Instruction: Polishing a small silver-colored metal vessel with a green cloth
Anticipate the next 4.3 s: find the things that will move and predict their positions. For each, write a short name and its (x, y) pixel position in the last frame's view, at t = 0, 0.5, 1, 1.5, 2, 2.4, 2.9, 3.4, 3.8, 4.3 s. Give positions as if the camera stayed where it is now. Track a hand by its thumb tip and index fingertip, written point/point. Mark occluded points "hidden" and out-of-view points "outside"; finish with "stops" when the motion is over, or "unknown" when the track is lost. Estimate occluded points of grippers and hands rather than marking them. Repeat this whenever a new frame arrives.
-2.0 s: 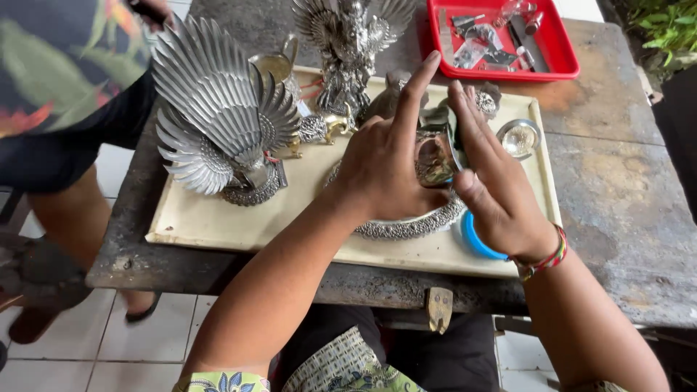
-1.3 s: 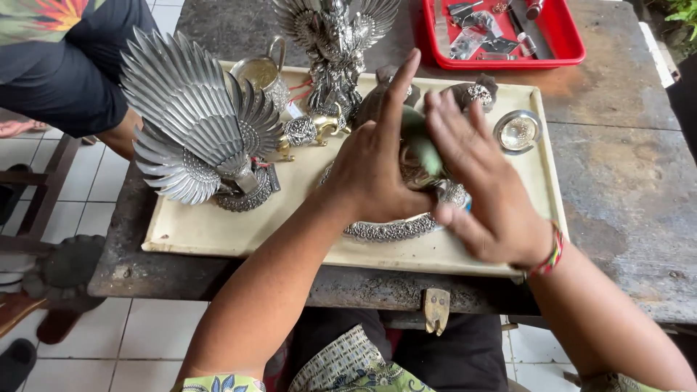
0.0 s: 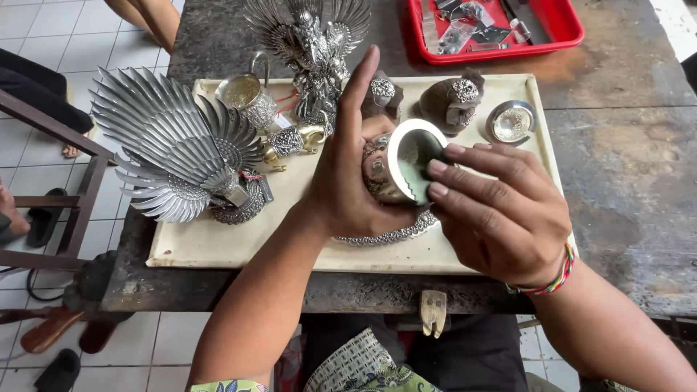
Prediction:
small silver footed vessel: (397, 166) (416, 189) (434, 219) (446, 235) (446, 237) (404, 155) (388, 127) (404, 151) (395, 133) (428, 157)
green polishing cloth: (423, 163) (448, 180) (453, 214) (453, 226) (459, 227) (509, 118) (450, 138) (481, 117) (433, 134) (448, 109)
left hand: (428, 201)/(370, 58) (427, 226)/(395, 80) (445, 255)/(444, 112) (447, 259)/(464, 124) (449, 264)/(466, 124) (436, 210)/(410, 96) (359, 144)/(369, 122) (391, 173)/(405, 109) (419, 152)/(366, 106) (454, 198)/(431, 134)
right hand: (440, 204)/(432, 193) (473, 181)/(483, 159) (458, 193)/(463, 184) (463, 213)/(462, 205) (468, 217)/(461, 203) (535, 109)/(533, 117) (444, 161)/(453, 138) (490, 120)/(492, 115) (439, 172)/(425, 122) (465, 140)/(458, 135)

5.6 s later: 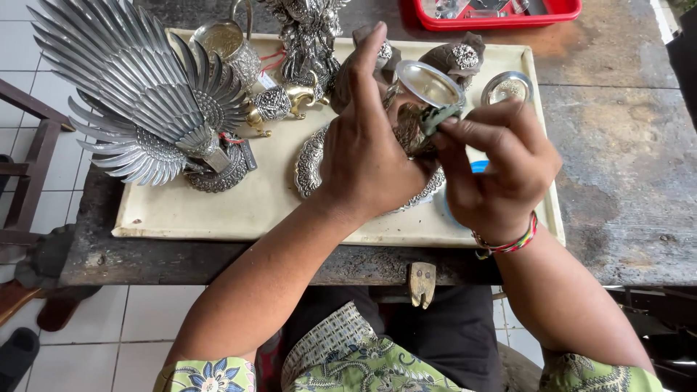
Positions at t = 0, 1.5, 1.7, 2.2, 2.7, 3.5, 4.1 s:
small silver footed vessel: (419, 107) (517, 100) (520, 93) (516, 89) stops
green polishing cloth: (440, 118) (619, 41) (636, 45) (654, 63) (534, 95) (554, 137) (576, 143)
round embossed silver lid: (507, 93) (565, 57) (583, 50) (604, 44) (568, 121) (491, 136) (446, 137)
left hand: (441, 131)/(373, 28) (520, 139)/(505, 64) (518, 133)/(515, 62) (533, 140)/(549, 18) (577, 145)/(573, 94) (504, 167)/(504, 76) (457, 166)/(451, 80)
right hand: (441, 128)/(450, 125) (589, 54)/(606, 50) (608, 49)/(627, 47) (636, 39)/(651, 40) (554, 125)/(557, 97) (535, 149)/(573, 102) (587, 136)/(594, 141)

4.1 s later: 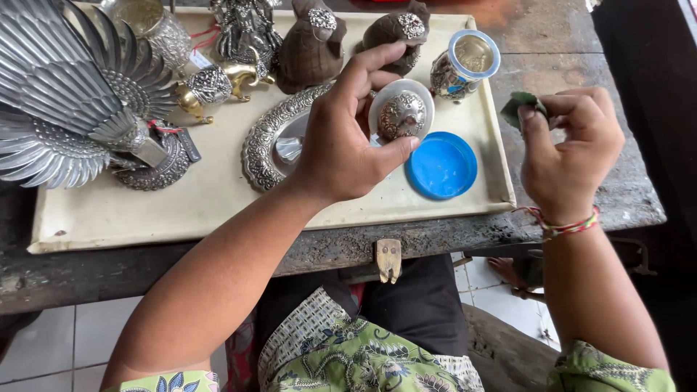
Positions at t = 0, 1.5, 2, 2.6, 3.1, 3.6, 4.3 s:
green polishing cloth: (522, 110) (430, 175) (454, 163) (465, 112) (384, 63) (400, 91) (369, 114)
round embossed silver lid: (401, 112) (408, 144) (406, 138) (379, 95) (355, 84) (358, 97) (328, 110)
left hand: (415, 141)/(400, 51) (423, 158)/(389, 99) (420, 157)/(393, 99) (395, 120)/(372, 56) (382, 108)/(357, 39) (368, 131)/(370, 63) (286, 51)/(298, 59)
right hand: (531, 103)/(538, 107) (407, 192)/(416, 174) (456, 152)/(454, 166) (513, 79)/(485, 93) (405, 102)/(399, 84) (398, 129)/(421, 111) (383, 164)/(370, 123)

